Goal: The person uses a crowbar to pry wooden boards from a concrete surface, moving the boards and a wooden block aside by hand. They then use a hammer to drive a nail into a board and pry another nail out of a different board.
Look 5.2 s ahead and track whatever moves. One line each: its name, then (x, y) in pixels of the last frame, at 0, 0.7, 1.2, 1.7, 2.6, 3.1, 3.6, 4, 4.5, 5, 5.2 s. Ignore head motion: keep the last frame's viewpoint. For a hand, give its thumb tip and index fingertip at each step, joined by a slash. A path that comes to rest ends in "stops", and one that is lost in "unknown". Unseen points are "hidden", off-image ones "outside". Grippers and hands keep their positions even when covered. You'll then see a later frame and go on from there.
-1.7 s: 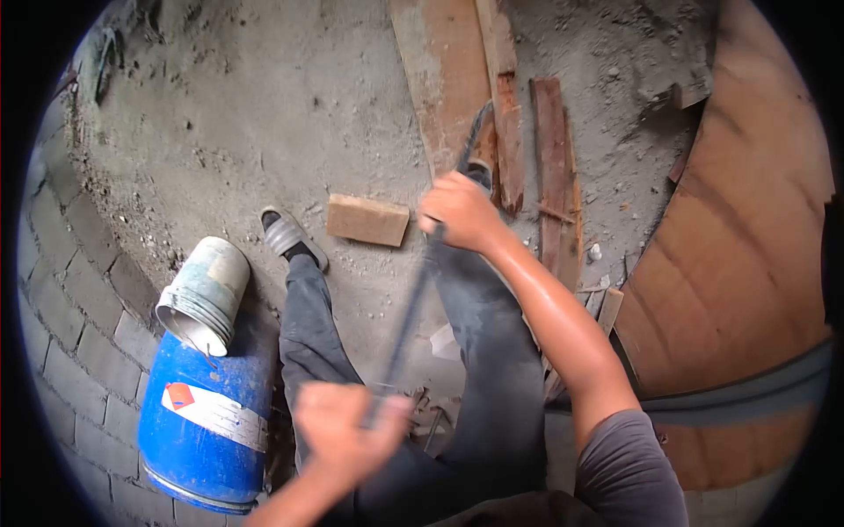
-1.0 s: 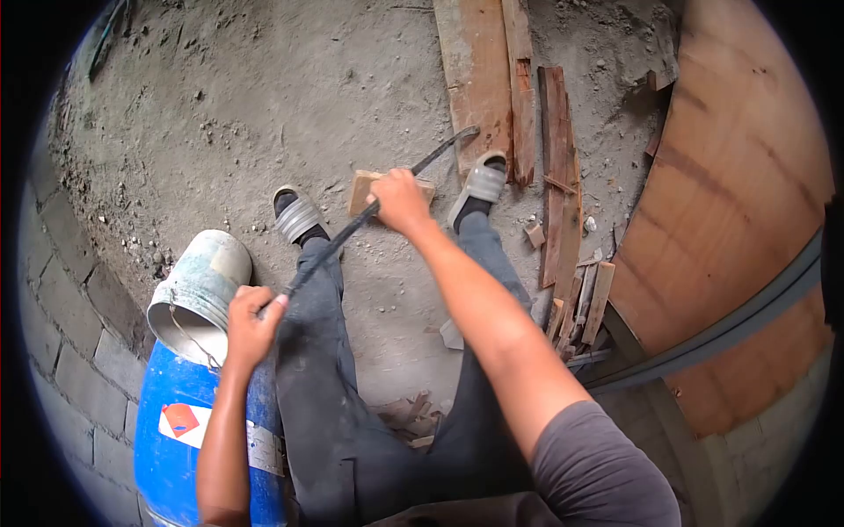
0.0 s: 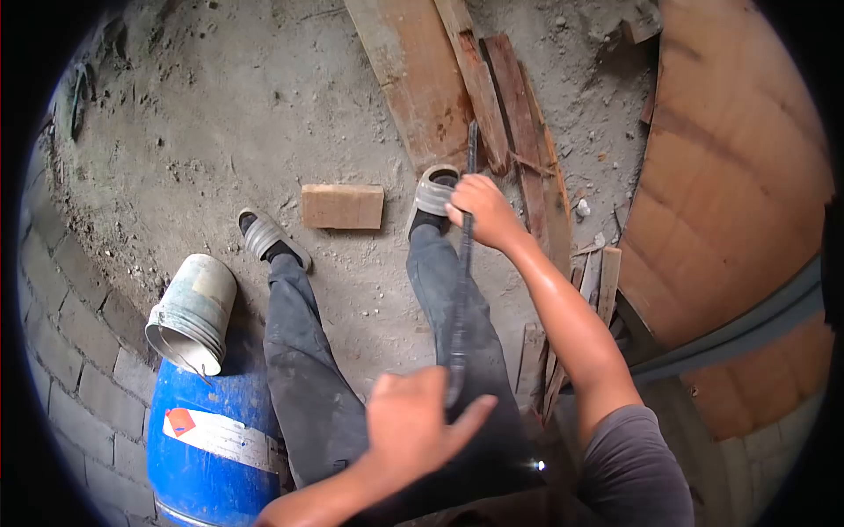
black metal crowbar: (464, 263) (292, 234) (378, 236) (327, 219) (395, 227) (299, 215) (348, 211) (430, 214) (305, 224) (362, 219) (268, 232)
left hand: (476, 395)/(429, 392) (220, 289)/(209, 302) (331, 274)/(311, 289) (253, 258)/(246, 273) (386, 375)/(352, 368) (240, 291)/(237, 308) (316, 304)/(300, 317) (450, 410)/(419, 385) (252, 299)/(245, 319) (326, 371)/(311, 343) (209, 303)/(218, 309)
right hand: (448, 208)/(458, 205) (300, 225)/(300, 223) (413, 197)/(417, 194) (356, 207)/(356, 200) (398, 174)/(408, 171) (310, 203)/(312, 200) (368, 174)/(373, 169) (418, 151)/(432, 148) (328, 205)/(326, 201) (387, 161)/(396, 156) (308, 173)/(321, 169)

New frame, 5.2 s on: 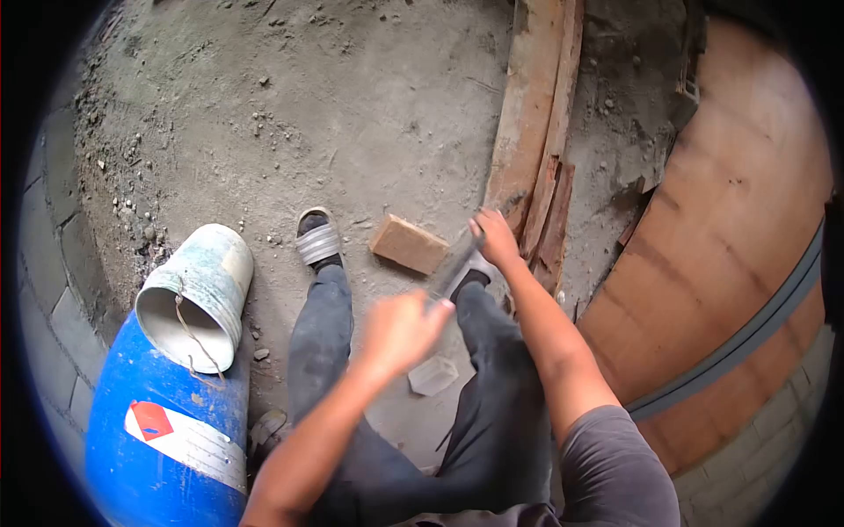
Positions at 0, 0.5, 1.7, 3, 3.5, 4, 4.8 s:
black metal crowbar: (464, 257) (438, 201) (486, 142) (557, 112) (610, 105) (580, 92) (468, 66)
long narrow wooden batten: (559, 119) (559, 119) (559, 119) (580, 92) (595, 65) (586, 82) (615, 100)
left hand: (451, 302)/(422, 310) (366, 236)/(353, 256) (403, 182)/(388, 203) (580, 141)/(551, 145) (662, 140)/(631, 147) (594, 123)/(571, 127) outside/(387, 41)
right hand: (472, 220)/(478, 221) (452, 193)/(450, 193) (492, 141)/(490, 141) (549, 99)/(551, 96) (574, 87)/(579, 89) (568, 66)/(567, 65) (517, 124)/(523, 103)

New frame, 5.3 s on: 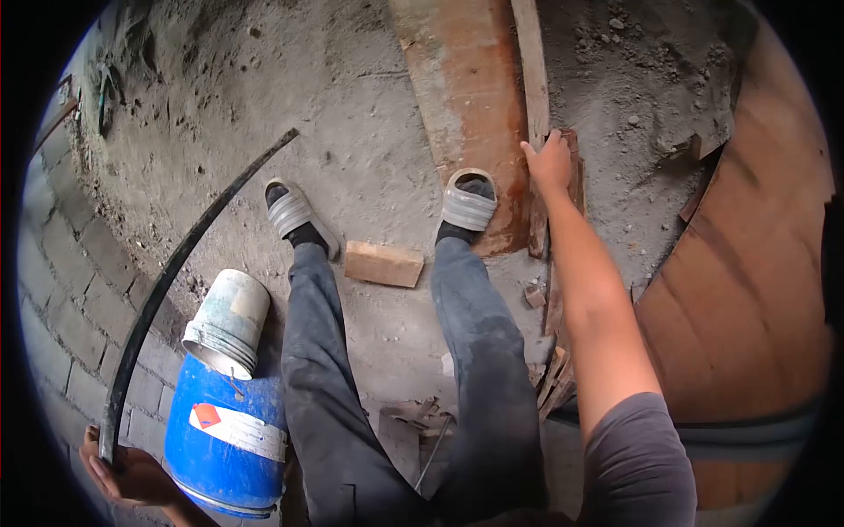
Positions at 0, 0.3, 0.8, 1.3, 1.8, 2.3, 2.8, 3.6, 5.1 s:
black metal crowbar: (179, 256) (170, 244) (167, 215) (139, 188) (127, 231) (117, 257) (156, 230) (149, 224) (159, 311)
long narrow wooden batten: (535, 92) (552, 89) (638, 140) (572, 250) (512, 221) (500, 217) (517, 193) (552, 224) (552, 224)
wide plywood board: (468, 82) (468, 82) (468, 82) (468, 82) (468, 82) (468, 82) (468, 82) (460, 86) (674, 25)
left hand: (95, 437)/(88, 435) (69, 418)/(62, 403) unknown
right hand: (524, 143)/(551, 135) (555, 156)/(569, 147) (659, 224)/(664, 216) (570, 349)/(577, 344) (492, 312)/(501, 299) (476, 313)/(494, 306) (482, 241)/(512, 235) (495, 205)/(518, 189) unknown

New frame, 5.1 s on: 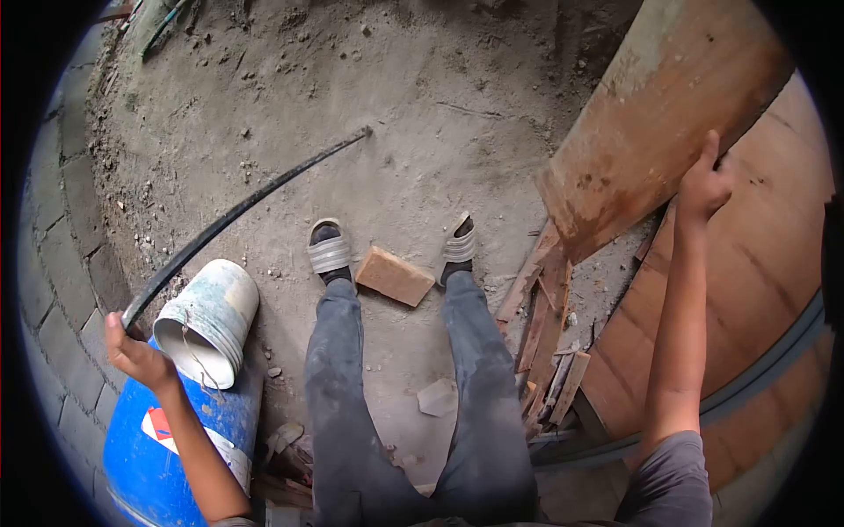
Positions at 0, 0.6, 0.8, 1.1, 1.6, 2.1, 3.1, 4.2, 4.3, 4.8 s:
black metal crowbar: (235, 211) (236, 199) (242, 181) (242, 181) (236, 276) (303, 220) (342, 211) stops
wide plywood board: (666, 112) (542, 149) (511, 167) stops
left hand: (111, 316)/(127, 311) (128, 294)/(142, 313) (129, 286)/(143, 305) (145, 304)/(159, 320) (229, 358)/(241, 367) (293, 336)/(298, 335) (368, 433)/(366, 427) (356, 256)/(366, 255) (274, 201)/(292, 199) (189, 130)/(203, 136)
right hand: (713, 135)/(705, 150) (582, 242)/(586, 237) (552, 262)/(555, 257) (525, 291)/(528, 287) (488, 299)/(490, 295) (495, 374)/(500, 382) (505, 431)/(501, 437) (522, 318)/(535, 306) (432, 219)/(445, 213) (193, 13)/(208, 8)

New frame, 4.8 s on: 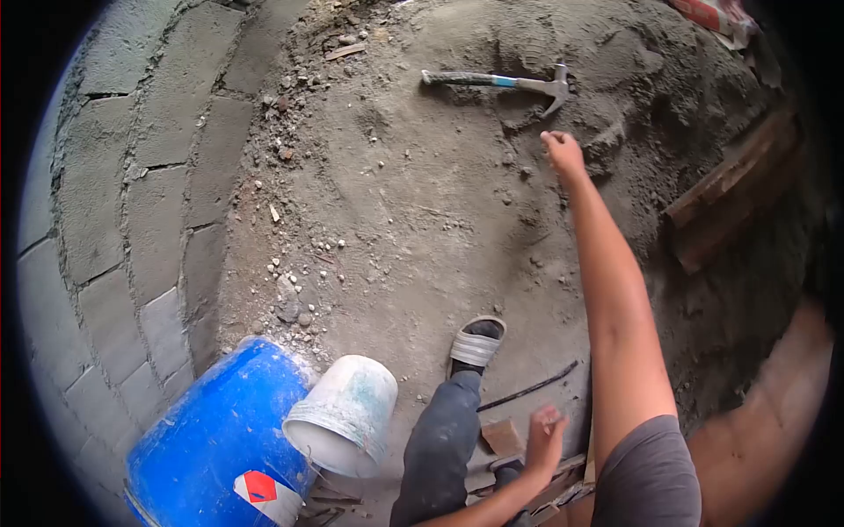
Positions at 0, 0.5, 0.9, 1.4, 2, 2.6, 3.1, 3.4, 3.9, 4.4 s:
claw hammer with blue band: (504, 82) (507, 86) (584, 364) (556, 483) (600, 471) (630, 456) (623, 462) (626, 461) (617, 461) (620, 464)
left hand: (562, 415)/(552, 404) (578, 421)/(571, 413) (596, 432)/(589, 416) (541, 500)/(530, 489) (588, 476)/(590, 466) (615, 413)/(626, 404) (615, 413)/(625, 402) unknown
right hand: (541, 131)/(549, 134) (549, 108)/(559, 119) (621, 369)/(626, 373) (590, 488)/(583, 492) (602, 475)/(597, 475) (630, 457)/(625, 457) (622, 463)/(618, 463) (623, 464)/(622, 461) (619, 465)/(619, 461) (616, 467)/(615, 465)

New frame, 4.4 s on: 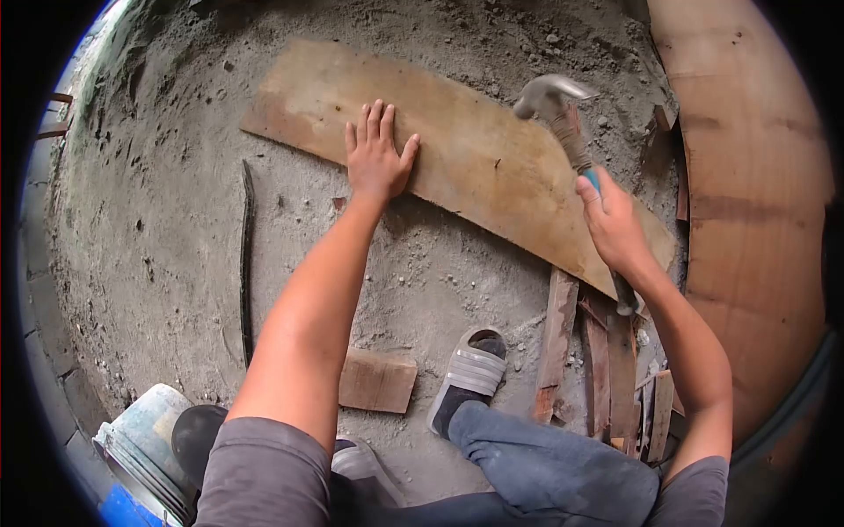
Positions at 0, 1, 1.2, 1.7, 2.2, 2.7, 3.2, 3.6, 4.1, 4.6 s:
wide plywood board: (462, 154) (490, 164) (496, 164) (509, 171) (515, 175) (514, 178) (549, 159) (558, 132) (547, 129) (548, 128)
claw hammer with blue band: (588, 178) (468, 307) (468, 307) (468, 307) (468, 307) (468, 307) (468, 307) (468, 307) (479, 306) (582, 241)
left hand: (415, 133)/(388, 102) (446, 184)/(443, 195) (460, 176)/(456, 186) (505, 179)/(484, 183) (501, 185)/(485, 190) (496, 190)/(480, 196) (567, 152)/(539, 178) (566, 88)/(516, 86) (575, 89)/(507, 78) (574, 89)/(510, 80)
right hand: (575, 184)/(580, 192) (485, 278)/(494, 264) (489, 227)/(498, 214) (494, 193)/(499, 178) (491, 198)/(496, 185) (481, 206)/(483, 196) (535, 163)/(536, 168) (466, 286)/(476, 265) (475, 308)/(487, 297) (579, 207)/(573, 227)

